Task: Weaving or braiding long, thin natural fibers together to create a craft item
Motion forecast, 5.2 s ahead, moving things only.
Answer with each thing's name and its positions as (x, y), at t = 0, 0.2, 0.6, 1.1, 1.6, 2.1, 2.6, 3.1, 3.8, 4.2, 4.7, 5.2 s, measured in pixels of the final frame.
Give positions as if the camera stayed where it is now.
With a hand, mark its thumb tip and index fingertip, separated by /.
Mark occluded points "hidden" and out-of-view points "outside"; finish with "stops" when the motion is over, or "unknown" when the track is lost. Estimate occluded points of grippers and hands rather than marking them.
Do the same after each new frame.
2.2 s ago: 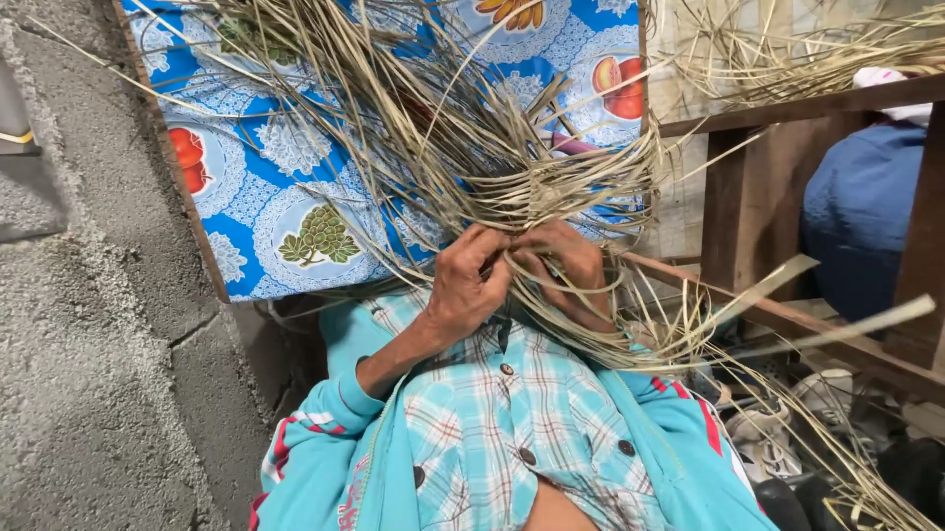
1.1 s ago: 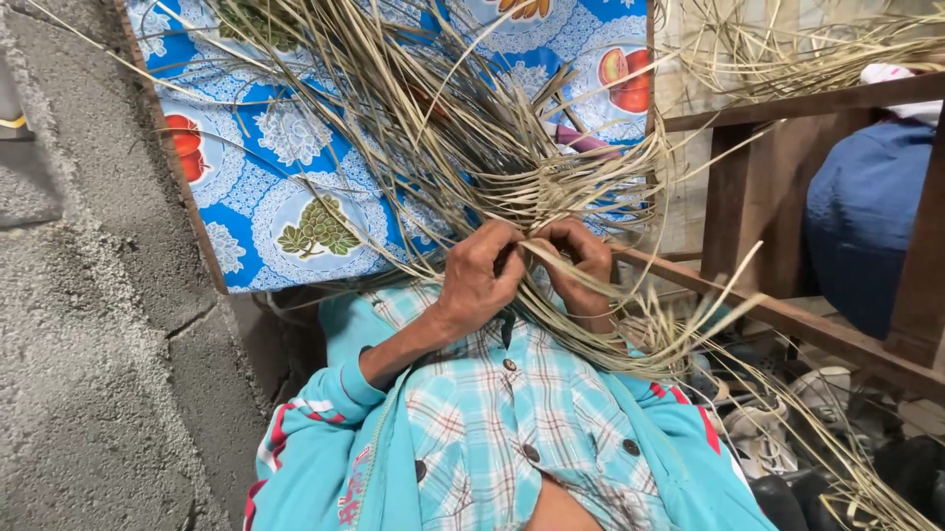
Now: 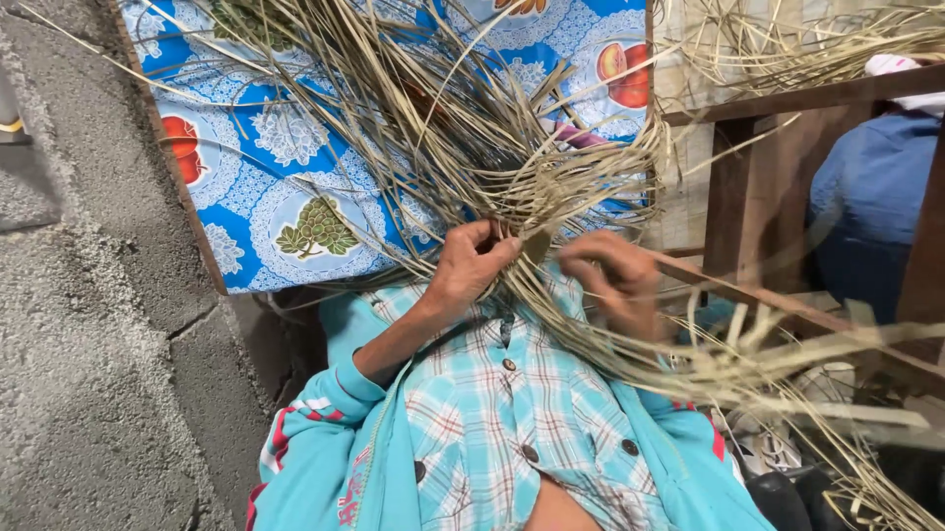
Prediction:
left hand: (519, 237)/(515, 251) (515, 238)/(510, 239) (506, 245)/(505, 238) (499, 241)/(492, 236) (505, 240)/(508, 238) (531, 260)/(528, 259) (493, 247)/(490, 252) (493, 258)/(503, 255) (506, 250)/(505, 245) (505, 256)/(507, 256) (503, 232)/(514, 235) (514, 254)/(514, 244)
right hand: (573, 263)/(566, 260) (526, 249)/(523, 230) (513, 252)/(507, 234) (499, 250)/(492, 226) (554, 287)/(557, 284) (581, 297)/(570, 304) (519, 269)/(522, 239) (507, 279)/(509, 255) (512, 244)/(510, 234) (511, 249)/(513, 235) (518, 256)/(518, 233) (527, 233)/(527, 230)

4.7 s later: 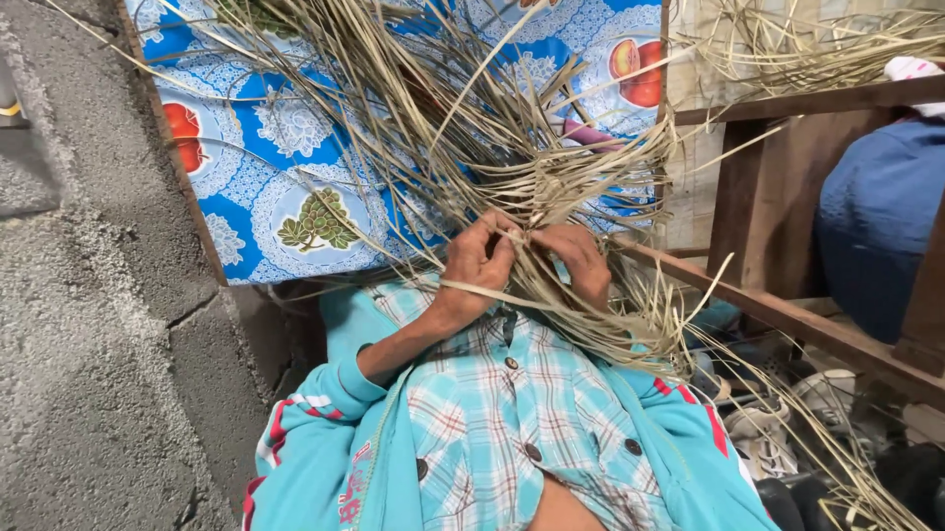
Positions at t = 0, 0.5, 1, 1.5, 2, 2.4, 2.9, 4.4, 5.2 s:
partly woven straw piece with long loose strands: (530, 223) (535, 224) (535, 228) (536, 240) (532, 236) (542, 243) (540, 247) (525, 235) (538, 230)
left hand: (510, 232)/(522, 235) (520, 254)/(521, 244) (513, 238)/(520, 243) (509, 238)/(511, 243) (513, 250)/(516, 248) (525, 242)/(519, 249) (433, 186)/(437, 194) (504, 260)/(506, 269) (515, 258)/(518, 257)
right hand: (526, 258)/(526, 234) (535, 234)/(536, 231) (532, 255)/(533, 254) (698, 343)/(658, 319) (526, 266)/(522, 249) (633, 327)/(612, 306) (603, 313)/(590, 283) (516, 273)/(509, 252) (523, 273)/(520, 255)

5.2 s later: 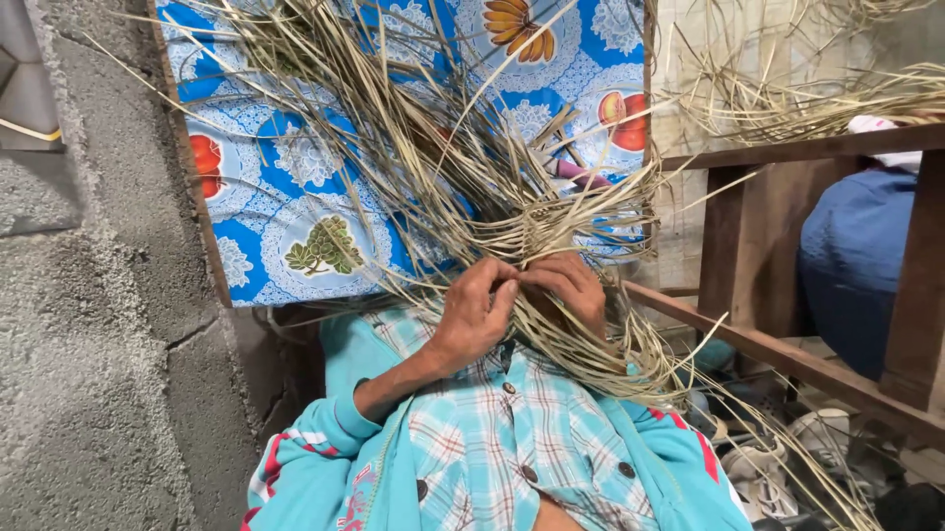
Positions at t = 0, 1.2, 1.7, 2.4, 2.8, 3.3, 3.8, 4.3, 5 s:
left hand: (513, 281)/(516, 280) (515, 260)/(518, 259) (519, 264)/(528, 260) (516, 254)/(517, 261) (522, 263)/(519, 266) (521, 260)/(515, 271) (579, 320)/(568, 323) (517, 277)/(513, 281) (518, 285)/(527, 282)
right hand: (521, 292)/(518, 275) (537, 255)/(540, 254) (536, 251)/(539, 251) (595, 318)/(583, 323) (533, 269)/(532, 246) (588, 314)/(593, 309) (634, 340)/(634, 332) (560, 284)/(572, 253) (526, 300)/(531, 292)

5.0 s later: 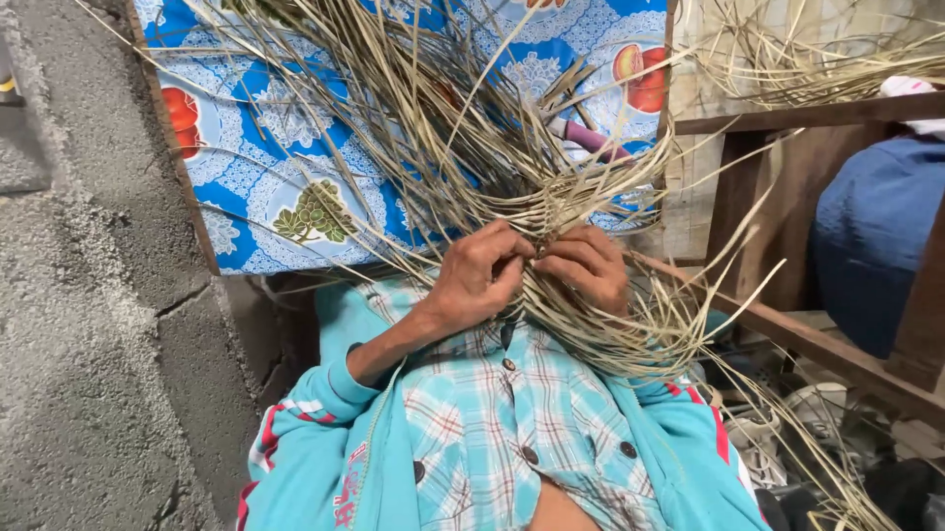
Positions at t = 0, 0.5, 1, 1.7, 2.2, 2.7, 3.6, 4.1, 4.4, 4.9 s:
partly woven straw piece with long loose strands: (543, 236) (547, 232) (499, 170) (495, 201) (494, 200) (496, 200) (502, 195) (518, 200) (525, 202) (515, 225)
left hand: (521, 260)/(531, 257) (535, 255)/(537, 252) (472, 189)/(471, 187) (463, 216)/(476, 217) (475, 233)/(481, 227) (482, 224)/(487, 229) (485, 222)/(485, 213) (493, 206)/(480, 212) (507, 214)/(502, 215) (478, 231)/(484, 235)
right hand: (529, 277)/(536, 268) (541, 253)/(542, 251) (483, 181)/(486, 161) (490, 231)/(487, 221) (489, 214)/(487, 205) (502, 250)/(499, 236) (497, 224)/(499, 217) (850, 296)/(813, 283) (578, 272)/(575, 258) (540, 263)/(539, 229)

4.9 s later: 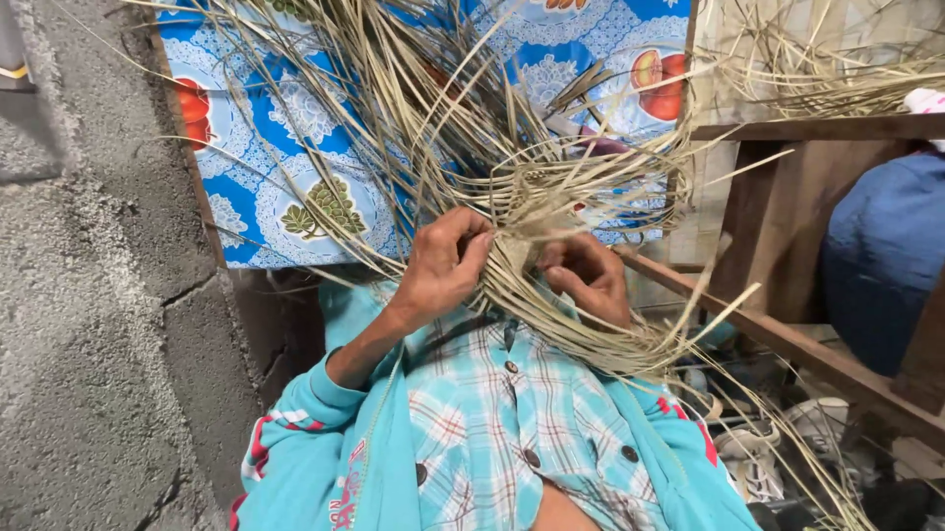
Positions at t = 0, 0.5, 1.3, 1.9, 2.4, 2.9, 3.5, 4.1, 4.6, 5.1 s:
partly woven straw piece with long loose strands: (524, 229) (528, 228) (541, 237) (543, 221) (545, 218) (544, 222) (539, 220) (551, 227) (553, 228) (541, 229)
left hand: (487, 234)/(492, 238) (497, 253)/(505, 253) (524, 258)/(527, 258) (525, 239)/(530, 244) (533, 239)/(531, 245) (525, 227)/(523, 235) (515, 231)/(516, 235) (534, 230)/(535, 237) (534, 227)/(528, 239) (449, 185)/(452, 199)
right hand: (548, 268)/(548, 233) (498, 257)/(505, 243) (538, 274)/(529, 262) (540, 233)/(542, 223) (544, 226)/(541, 220) (574, 261)/(571, 251) (521, 244)/(532, 234) (595, 281)/(597, 272) (636, 310)/(624, 303) (734, 215)/(733, 212)

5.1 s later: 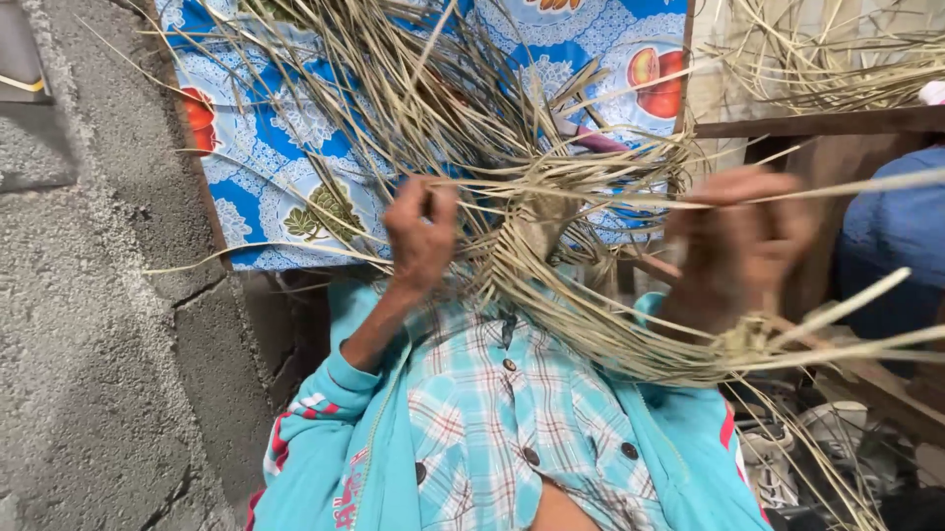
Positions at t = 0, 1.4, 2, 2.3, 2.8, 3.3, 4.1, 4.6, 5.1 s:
left hand: (442, 188)/(446, 201) (506, 256)/(508, 257) (504, 254)/(512, 256) (505, 247)/(510, 251) (500, 262)/(491, 263) (494, 253)/(494, 263) (511, 224)/(513, 227) (518, 220)/(517, 226) (519, 222)/(527, 215)
right hand: (722, 211)/(722, 208) (541, 277)/(530, 270) (508, 258)/(510, 250) (522, 261)/(522, 253) (526, 244)/(534, 238) (533, 253)/(540, 245) (518, 224)/(521, 220) (540, 209)/(535, 204) (524, 202)/(524, 205)

